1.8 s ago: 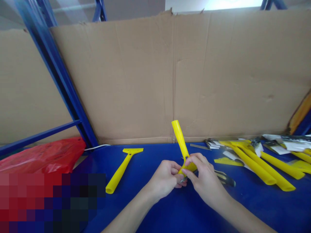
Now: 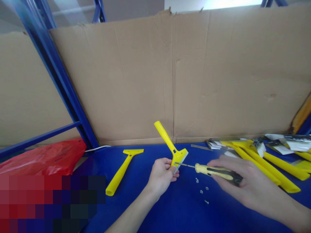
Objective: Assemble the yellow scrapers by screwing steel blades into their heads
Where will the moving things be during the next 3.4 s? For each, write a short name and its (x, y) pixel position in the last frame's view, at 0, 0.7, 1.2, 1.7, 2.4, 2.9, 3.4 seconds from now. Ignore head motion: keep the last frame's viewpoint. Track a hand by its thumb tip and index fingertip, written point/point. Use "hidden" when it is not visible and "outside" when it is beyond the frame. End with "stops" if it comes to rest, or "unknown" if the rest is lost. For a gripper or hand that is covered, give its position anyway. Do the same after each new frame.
yellow scraper with steel blade: (172, 147) (172, 142) (166, 141) stops
yellow and black screwdriver: (209, 170) (203, 171) (200, 170) stops
left hand: (176, 167)/(177, 165) (174, 166)/(175, 163) (172, 163)/(173, 162) (174, 164)/(173, 161) (170, 162)/(172, 160) (170, 162)/(172, 161) (173, 162)/(173, 160)
right hand: (213, 173)/(207, 171) (209, 173)/(205, 161) (207, 175)/(205, 160) (209, 174)/(206, 168) (211, 171)/(205, 158) (210, 172)/(209, 151) (211, 170)/(205, 158)

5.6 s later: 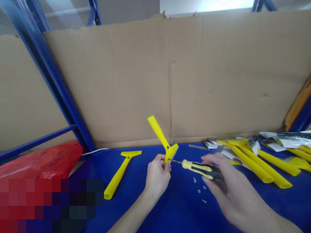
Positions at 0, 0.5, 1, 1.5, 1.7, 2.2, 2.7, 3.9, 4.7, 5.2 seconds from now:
yellow scraper with steel blade: (162, 139) (167, 141) (162, 139) (163, 138) (167, 139) (166, 138) (164, 136) (157, 186) (186, 165) (183, 177)
yellow and black screwdriver: (196, 168) (200, 166) (196, 165) (197, 166) (198, 168) (198, 167) (196, 168) (207, 161) (206, 158) (207, 157)
small steel nut: (205, 188) (205, 188) (205, 188) (205, 188) (205, 188) (205, 188) (205, 188) (205, 188) (205, 188) (201, 179)
left hand: (171, 162)/(169, 161) (172, 165)/(172, 162) (168, 162)/(169, 160) (168, 163)/(169, 160) (168, 164)/(170, 160) (167, 162)/(169, 159) (167, 162)/(168, 158) (168, 160)/(164, 156) (172, 149)/(168, 159) (165, 150)/(163, 157)
right hand: (205, 174)/(200, 158) (210, 165)/(207, 149) (207, 171)/(204, 150) (209, 173)/(202, 161) (209, 167)/(204, 163) (208, 170)/(202, 160) (207, 176)/(198, 170) (210, 161)/(211, 162) (212, 162)/(211, 163) (207, 184)/(206, 187)

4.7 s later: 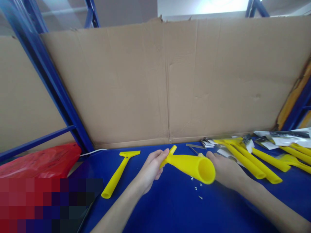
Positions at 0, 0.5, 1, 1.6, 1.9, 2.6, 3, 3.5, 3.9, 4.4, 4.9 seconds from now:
yellow scraper with steel blade: (184, 164) (181, 175) (176, 177) (178, 180) (181, 179) (185, 181) (184, 186) (192, 172) (161, 150) stops
small steel nut: (201, 185) (198, 176) (195, 169) (186, 153) (184, 152) hidden hidden hidden hidden hidden hidden
small steel screw: (191, 176) (191, 176) (191, 176) (191, 176) (191, 176) (191, 176) (191, 176) (191, 176) (191, 176) (191, 175) (186, 161)
left hand: (169, 149)/(166, 158) (163, 149)/(161, 156) (162, 148)/(162, 154) (170, 153)/(170, 154) (174, 150)/(174, 151) (178, 153)/(175, 149) (173, 165)/(184, 159) (178, 169)/(185, 164) (173, 159)/(173, 158) (174, 160)/(173, 159) (175, 161)/(175, 160)
right hand: (208, 161)/(208, 161) (204, 182)/(203, 185) (196, 169)/(198, 172) (184, 155)/(185, 155) (183, 153)/(183, 153) (183, 156)/(182, 149) (183, 160)/(179, 154) (185, 156)/(179, 154) (189, 174)/(191, 175) (191, 175)/(194, 178) (186, 162)/(186, 166)

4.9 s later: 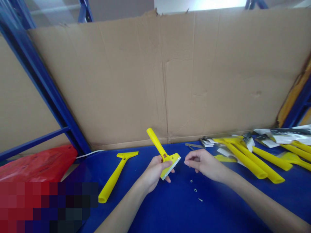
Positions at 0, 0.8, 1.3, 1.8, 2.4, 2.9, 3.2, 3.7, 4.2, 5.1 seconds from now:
small steel screw: (185, 162) (176, 159) (175, 158) hidden hidden hidden (174, 158) (173, 157) (172, 156) hidden
left hand: (174, 162)/(174, 160) (181, 164)/(179, 164) (177, 163)/(176, 160) (183, 167)/(181, 165) (181, 165)/(180, 163) (177, 163)/(177, 160) (173, 162)/(173, 159) stops
right hand: (185, 162)/(185, 167) (179, 158)/(177, 159) (184, 150)/(183, 152) (179, 160)/(180, 160) (182, 161)/(178, 164) (183, 166)/(175, 159) (197, 152)/(194, 150) (210, 161)/(205, 157) (210, 155)/(205, 154) (207, 157)/(203, 159)

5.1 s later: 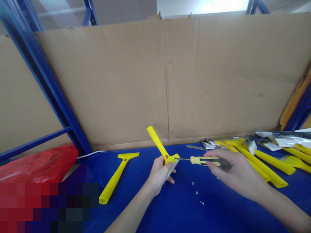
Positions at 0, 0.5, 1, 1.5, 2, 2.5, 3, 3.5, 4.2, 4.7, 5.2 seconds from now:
right hand: (209, 160)/(205, 161) (208, 154)/(207, 151) (206, 159)/(206, 145) (208, 156)/(206, 147) (206, 160)/(206, 142) (207, 157)/(206, 144) (209, 157)/(206, 143) (208, 159)/(205, 142) (207, 159)/(204, 144) (208, 156)/(206, 142) (209, 157)/(204, 145)

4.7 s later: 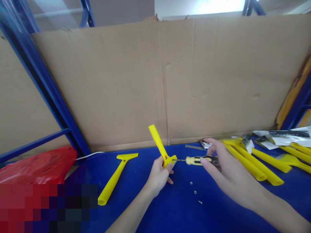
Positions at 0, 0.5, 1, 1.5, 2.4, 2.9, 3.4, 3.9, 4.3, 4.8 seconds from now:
yellow scraper with steel blade: (161, 147) (163, 147) (162, 146) (162, 146) (161, 147) (163, 146) (163, 146) (158, 147) (159, 145) (171, 148)
yellow and black screwdriver: (198, 161) (199, 161) (198, 161) (198, 159) (198, 164) (199, 164) (199, 166) (207, 150) (204, 156) (205, 158)
left hand: (177, 162)/(173, 160) (178, 163)/(174, 161) (176, 163)/(173, 161) (173, 164)/(173, 161) (171, 164)/(172, 159) (175, 164)/(173, 160) (173, 163)/(173, 158) (175, 159)/(170, 156) (176, 159)/(166, 156) (161, 147)/(162, 151)
right hand: (205, 156)/(204, 142) (206, 157)/(202, 145) (205, 158)/(200, 149) (205, 159)/(201, 155) (203, 157)/(202, 158) (204, 158)/(201, 162) (204, 161)/(196, 161) (211, 153)/(208, 149) (209, 157)/(206, 156) (205, 154)/(205, 141)

